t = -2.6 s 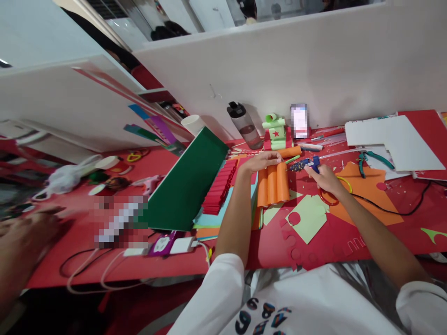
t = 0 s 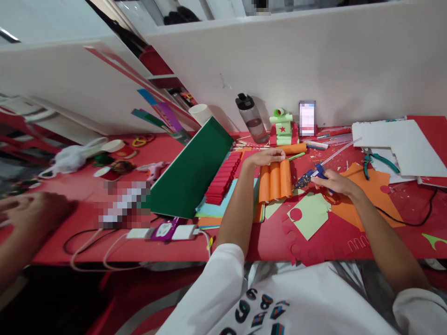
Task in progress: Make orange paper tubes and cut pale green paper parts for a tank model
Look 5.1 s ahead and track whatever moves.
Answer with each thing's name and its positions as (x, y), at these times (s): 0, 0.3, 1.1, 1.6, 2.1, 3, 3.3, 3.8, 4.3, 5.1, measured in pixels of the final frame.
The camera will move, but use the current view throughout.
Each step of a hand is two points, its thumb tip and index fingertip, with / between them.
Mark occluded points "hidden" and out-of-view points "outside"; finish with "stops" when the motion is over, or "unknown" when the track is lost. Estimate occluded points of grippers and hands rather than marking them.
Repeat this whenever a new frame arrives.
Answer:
blue hot glue gun: (314, 173) (313, 174) (314, 175) (320, 168) (332, 160) (340, 156) (340, 152) (337, 155) (342, 157) (342, 157)
single orange paper tube: (292, 148) (292, 148) (292, 148) (292, 148) (293, 150) (293, 149) (293, 144) (301, 163) (307, 168) (306, 171)
left hand: (287, 160)/(281, 161) (287, 160)/(282, 162) (289, 161)/(283, 162) (278, 155)/(277, 155) (281, 156)/(282, 149) (284, 143)/(279, 146) (280, 140)/(276, 142) (291, 154)/(290, 152) (301, 159)/(303, 154) (302, 159)/(303, 156)
right hand: (309, 180)/(318, 185) (308, 179)/(320, 186) (309, 180)/(319, 185) (316, 180)/(328, 182) (331, 174)/(339, 174) (340, 168)/(346, 166) (339, 163)/(345, 163) (331, 160)/(333, 157) (309, 173)/(305, 167) (303, 174)/(301, 171)

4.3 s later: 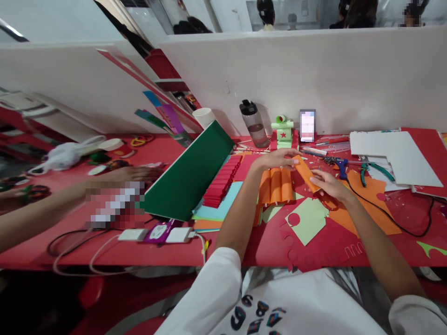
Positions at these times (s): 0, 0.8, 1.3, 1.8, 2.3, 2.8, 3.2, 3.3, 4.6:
single orange paper tube: (307, 174) (305, 176) (303, 177) (300, 181) stops
left hand: (301, 165)/(303, 160) (302, 165)/(302, 162) (297, 163)/(298, 160) (267, 165)/(267, 161) (269, 173)/(267, 167) (270, 174)/(269, 170) (271, 172)/(271, 164) (281, 179)/(283, 168) (269, 175)/(263, 168)
right hand: (308, 178)/(304, 173) (302, 179)/(300, 176) (301, 178)/(302, 171) (298, 180)/(299, 173) (297, 182)/(300, 173) (296, 183)/(298, 172) (300, 179)/(301, 169) (300, 179)/(300, 168) (297, 183)/(300, 170)

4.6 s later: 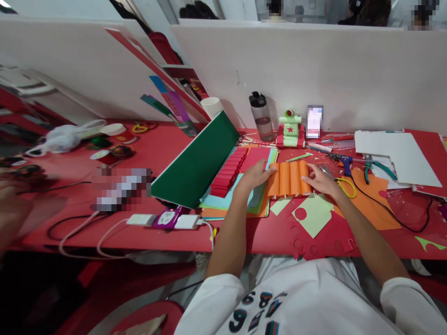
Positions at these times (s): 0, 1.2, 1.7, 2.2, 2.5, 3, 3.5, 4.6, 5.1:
row of joined orange paper tubes: (288, 179) (300, 167) (301, 169) (299, 173) (299, 174) (301, 177) stops
single orange paper tube: (305, 177) (320, 168) (320, 169) (314, 172) stops
left hand: (275, 168)/(268, 162) (292, 176)/(292, 162) (295, 176)/(293, 158) unknown
right hand: (302, 178)/(305, 165) (308, 178)/(308, 159) (305, 178)/(308, 166) (310, 170)/(316, 153) (310, 174)/(308, 165) (308, 176)/(305, 162) (311, 178)/(305, 165) (313, 173)/(312, 158) (310, 174)/(315, 161)

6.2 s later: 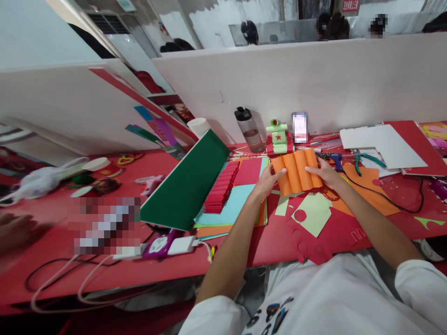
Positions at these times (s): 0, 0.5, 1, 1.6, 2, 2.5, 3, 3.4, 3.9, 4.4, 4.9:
row of joined orange paper tubes: (297, 172) (298, 174) (299, 169) (290, 173) (291, 169) (297, 170) (322, 149) (325, 151) (325, 152) (321, 154) (319, 155)
left hand: (287, 168)/(284, 162) (295, 175)/(287, 163) unknown
right hand: (305, 169)/(304, 159) (300, 172)/(303, 161) (304, 166)/(307, 156) (307, 164)/(308, 155) (303, 169)/(304, 157) (307, 167)/(306, 162) (331, 148)/(326, 146) (333, 148)/(329, 147) (332, 149)/(328, 149) (329, 152)/(325, 147) (326, 154)/(322, 148)

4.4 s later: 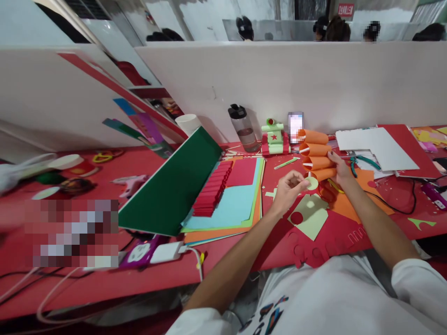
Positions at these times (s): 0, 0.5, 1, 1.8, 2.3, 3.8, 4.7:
small pale green paper circle: (312, 183) (310, 181) (309, 181) (308, 181) (293, 172) (289, 175) hidden
left hand: (311, 180)/(302, 183) (310, 177)/(301, 182) (310, 176)/(299, 178) (309, 176)/(299, 179) (290, 167)/(286, 169) (295, 174)/(290, 174) (277, 163)/(277, 180)
right hand: (326, 153)/(321, 148) (323, 155)/(319, 150) (322, 156)/(318, 151) (322, 155)/(318, 148) (322, 153)/(320, 151) (323, 148)/(325, 145) (336, 141)/(329, 141)

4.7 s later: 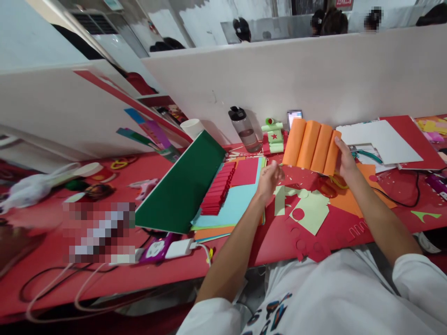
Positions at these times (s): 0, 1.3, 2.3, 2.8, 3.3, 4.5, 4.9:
row of joined orange paper tubes: (312, 147) (295, 178) (281, 179) (281, 171) (281, 167) stops
red and yellow handled scissors: (330, 183) (330, 183) (326, 179) (327, 177) (313, 166) (305, 162) (304, 161)
left hand: (276, 161)/(277, 177) (285, 174)/(282, 162) (272, 164)/(267, 163) (270, 160)/(263, 160) (267, 158)/(260, 157) (260, 159)/(253, 159) (263, 161)/(257, 161)
right hand: (334, 137)/(328, 137) (311, 165)/(311, 158) (324, 187)/(324, 175) (327, 181)/(326, 176) (303, 167)/(302, 163) (301, 169)/(295, 157) (303, 168)/(298, 156)

